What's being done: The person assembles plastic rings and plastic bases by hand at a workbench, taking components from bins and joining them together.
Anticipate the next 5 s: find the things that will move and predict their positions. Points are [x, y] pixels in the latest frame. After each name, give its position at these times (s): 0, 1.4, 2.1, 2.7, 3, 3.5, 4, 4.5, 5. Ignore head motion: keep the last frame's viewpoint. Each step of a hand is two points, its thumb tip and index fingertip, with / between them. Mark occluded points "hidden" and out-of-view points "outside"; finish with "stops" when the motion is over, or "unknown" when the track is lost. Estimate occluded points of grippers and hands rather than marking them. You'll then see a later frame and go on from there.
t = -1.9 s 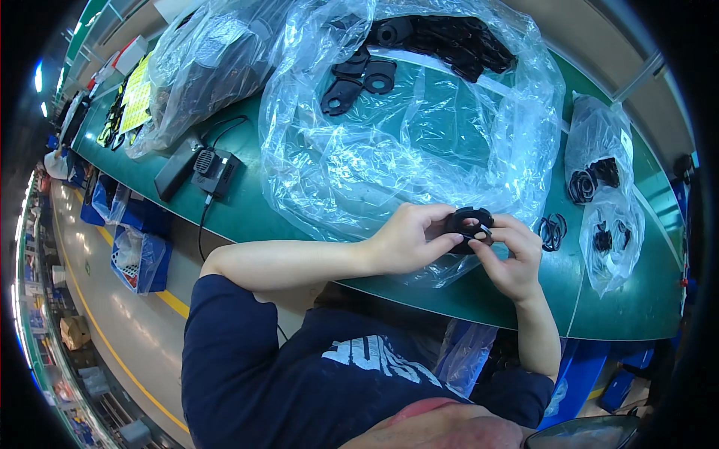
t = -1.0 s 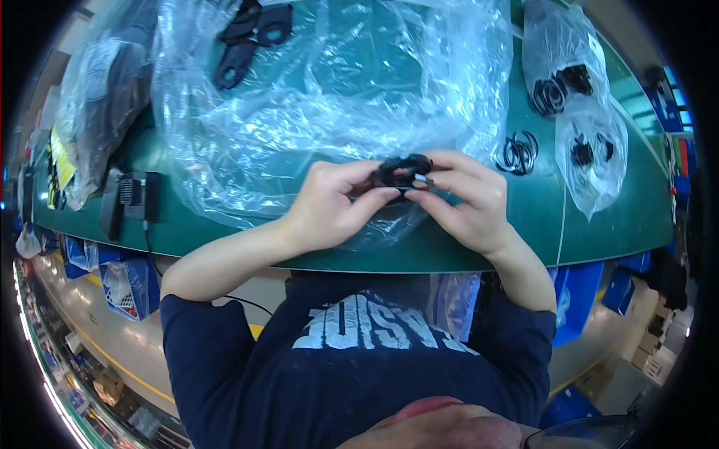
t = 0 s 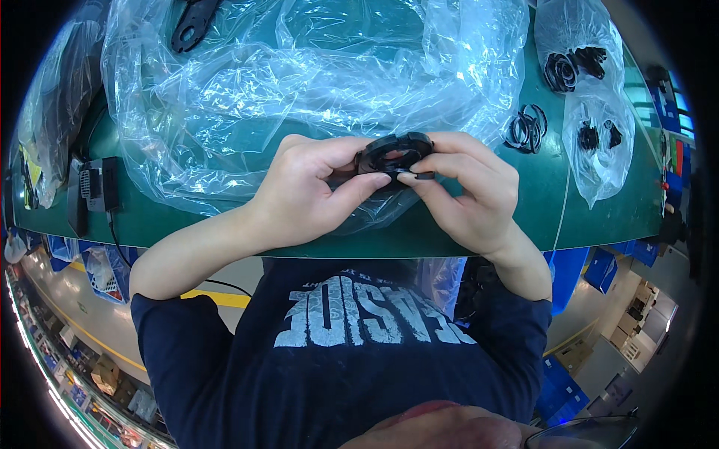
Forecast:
black plastic base with ring fitted: [394, 162] [391, 183] [392, 205] [397, 216] [401, 191] [398, 191] [400, 182] [405, 197] [397, 199]
left hand: [378, 178]/[390, 152] [378, 164]/[397, 142] [376, 165]/[389, 155] [378, 172]/[392, 164] [384, 171]/[400, 141] [388, 187]/[401, 148] [386, 183]/[398, 148] [384, 174]/[402, 141] [377, 170]/[391, 151]
right hand: [413, 174]/[423, 160] [413, 167]/[420, 154] [404, 172]/[403, 161] [398, 173]/[395, 169] [415, 153]/[409, 150] [414, 161]/[419, 143] [418, 168]/[428, 146] [423, 169]/[423, 160] [409, 171]/[409, 158]

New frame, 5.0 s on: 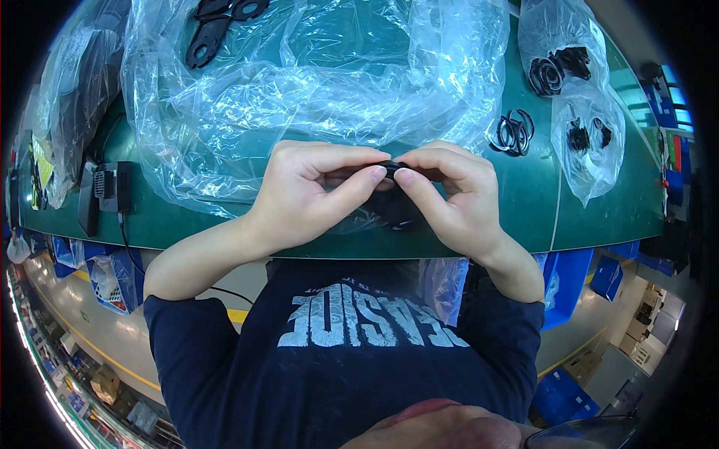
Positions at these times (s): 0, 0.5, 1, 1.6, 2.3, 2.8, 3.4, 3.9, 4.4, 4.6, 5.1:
black plastic base with ring fitted: [390, 200] [391, 205] [395, 207] [392, 207] [396, 209] [409, 197] [408, 198] [407, 202] [441, 277] [455, 289] [486, 287]
left hand: [371, 173]/[384, 156] [373, 175]/[385, 165] [375, 177]/[389, 166] [376, 184]/[384, 173] [376, 177]/[393, 168] [385, 175]/[398, 166] [388, 179]/[404, 163] [388, 184]/[403, 163] [387, 234]/[395, 235] [371, 249]/[392, 245] [361, 205]/[380, 195]
right hand: [401, 173]/[400, 162] [396, 179]/[396, 171] [399, 177]/[395, 171] [398, 185]/[398, 175] [402, 169]/[392, 174] [420, 150]/[407, 151] [419, 160]/[412, 120] [414, 176]/[418, 136] [425, 251]/[422, 225] [448, 270]/[449, 250] [474, 289]/[485, 295]

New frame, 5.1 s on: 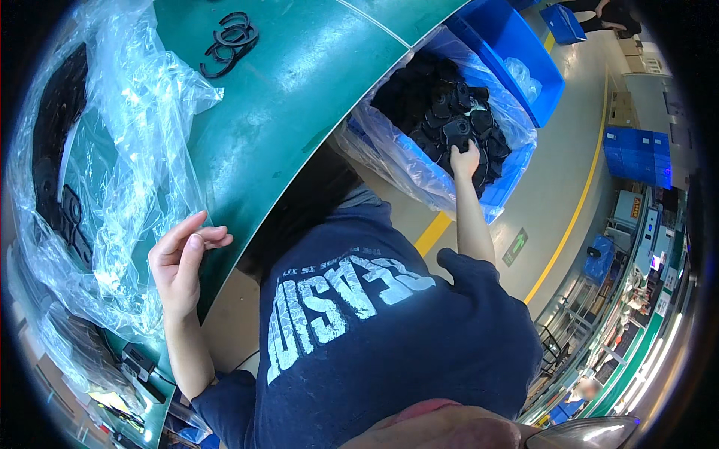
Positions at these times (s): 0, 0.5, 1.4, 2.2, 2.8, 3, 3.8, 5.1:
left hand: [196, 236]/[204, 212] [198, 239]/[205, 219] [205, 241]/[212, 223] [177, 246]/[179, 226] [176, 247]/[177, 228] [180, 248]/[180, 229] [175, 233]/[174, 214] [167, 219]/[161, 183]
right hand: [453, 144]/[469, 138] [461, 148]/[469, 146] [475, 152]/[486, 157] [479, 97]/[482, 94] [476, 97]/[488, 98] [461, 95]/[468, 90] [428, 81]/[426, 71] [207, 202]/[179, 177]

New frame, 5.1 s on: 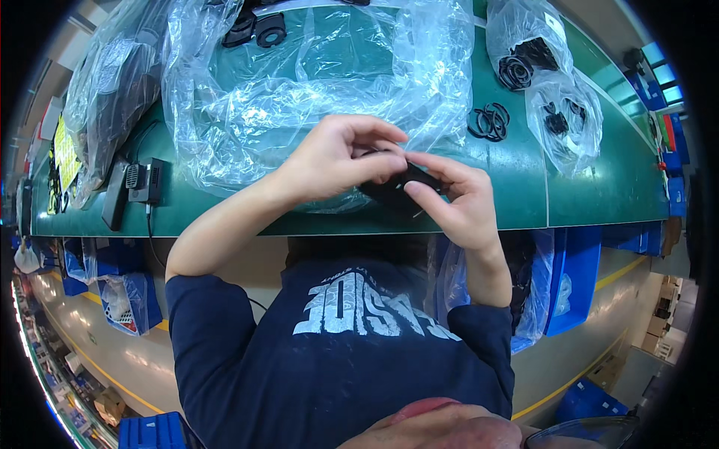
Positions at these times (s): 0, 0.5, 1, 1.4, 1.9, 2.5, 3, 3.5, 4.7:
black plastic base with hole: [402, 189] [383, 167] [382, 175] [377, 174] [394, 175] [392, 184] stops
black notched plastic disc ring: hidden hidden [549, 123] [548, 115] [394, 150] [391, 159] [388, 160] [389, 165] [393, 166]
black C-shaped plastic ring: hidden hidden hidden hidden hidden hidden [505, 121] [510, 128] [464, 168]
left hand: [393, 162]/[406, 140] [366, 143]/[375, 131] [368, 157]/[374, 135] [363, 152]/[372, 142] [388, 166]/[397, 143] [384, 165]/[395, 157] [379, 166]/[388, 161] [379, 169]/[389, 164] [382, 166]/[392, 166]
right hand: [415, 186]/[414, 152] [431, 173]/[429, 150] [557, 121]/[561, 123] [559, 116]/[551, 119] [413, 145]/[412, 142] [413, 161]/[410, 152] [495, 141]/[500, 135] [522, 122]/[523, 116] [461, 192]/[466, 179]

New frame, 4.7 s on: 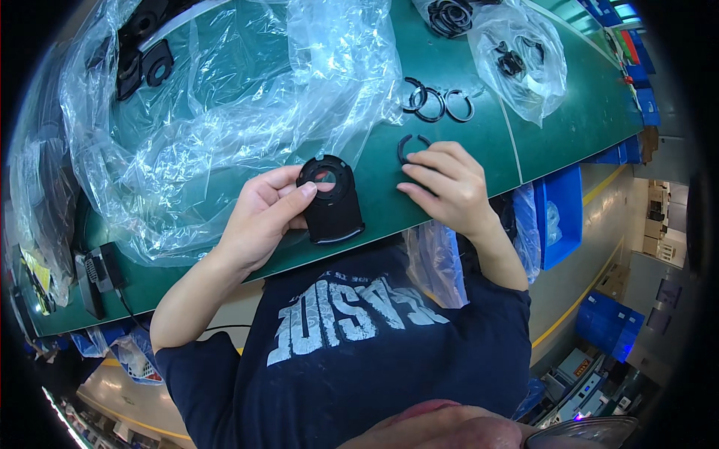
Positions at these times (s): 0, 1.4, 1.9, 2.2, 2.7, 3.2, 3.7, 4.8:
black plastic base with hole: [331, 202] [340, 206] [336, 216] [340, 218] [341, 227] [347, 227] [339, 206] [338, 205]
black notched plastic disc ring: [326, 177] [337, 182] [335, 187] [339, 195] [345, 206] [350, 207] [338, 180] [335, 182]
black C-shaped plastic ring: [412, 149] [331, 170] [333, 178] [332, 183] [339, 199] [345, 200] [336, 172] [337, 176]
left hand: [311, 184]/[326, 174] [321, 198]/[338, 170] [322, 200]/[341, 184] [328, 204]/[338, 189] [327, 204]/[337, 191] [330, 209]/[344, 200] [320, 191]/[335, 176] [324, 208]/[329, 176]
right hand: [415, 177]/[417, 163] [354, 204]/[344, 158] [343, 193]/[332, 159] [340, 183]/[335, 169] [337, 189]/[333, 186] [343, 189]/[337, 181] [350, 204]/[347, 151] [355, 198]/[362, 180]

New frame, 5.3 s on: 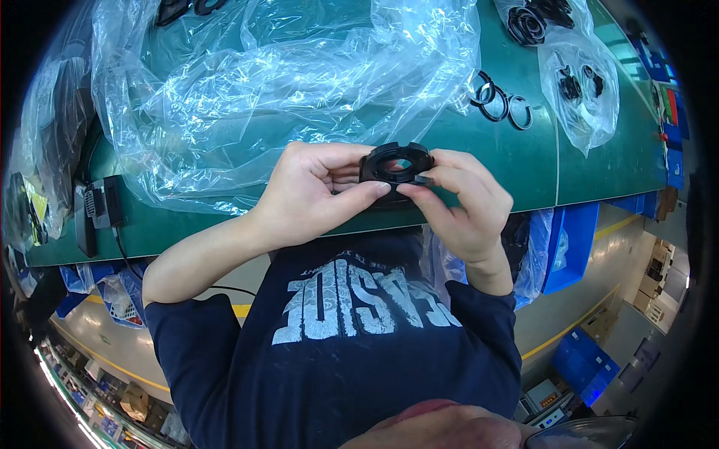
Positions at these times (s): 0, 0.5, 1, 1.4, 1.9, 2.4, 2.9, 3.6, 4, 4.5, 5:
black plastic base with hole: [394, 185] [387, 179] [393, 183] [389, 197] [389, 203] [390, 204] [397, 187] [392, 186] [399, 192] [391, 202] [392, 210]
black notched plastic disc ring: [397, 164] [389, 157] [396, 153] [385, 166] [383, 174] [385, 176] [391, 164] [394, 172] [388, 167] [388, 174] [384, 183]
black C-shaped plastic ring: [400, 158] [391, 151] [397, 146] [388, 159] [387, 167] [389, 166] [391, 156] [395, 164] [389, 156] [392, 167] [386, 176]
left hand: [379, 188]/[392, 163] [378, 178]/[385, 153] [374, 172]/[389, 129] [377, 181]/[399, 138] [374, 172]/[390, 155] [371, 169]/[386, 155] [381, 182]/[397, 142] [378, 183]/[392, 143] [381, 176]/[394, 138] [373, 169]/[384, 156] [373, 173]/[382, 164]
right hand: [409, 186]/[427, 173] [399, 176]/[424, 145] [420, 164]/[434, 139] [410, 174]/[419, 160] [403, 175]/[402, 161] [401, 169]/[395, 161] [415, 156]/[421, 139] [409, 169]/[410, 142] [420, 163]/[426, 155] [406, 171]/[405, 162] [395, 173]/[392, 172]

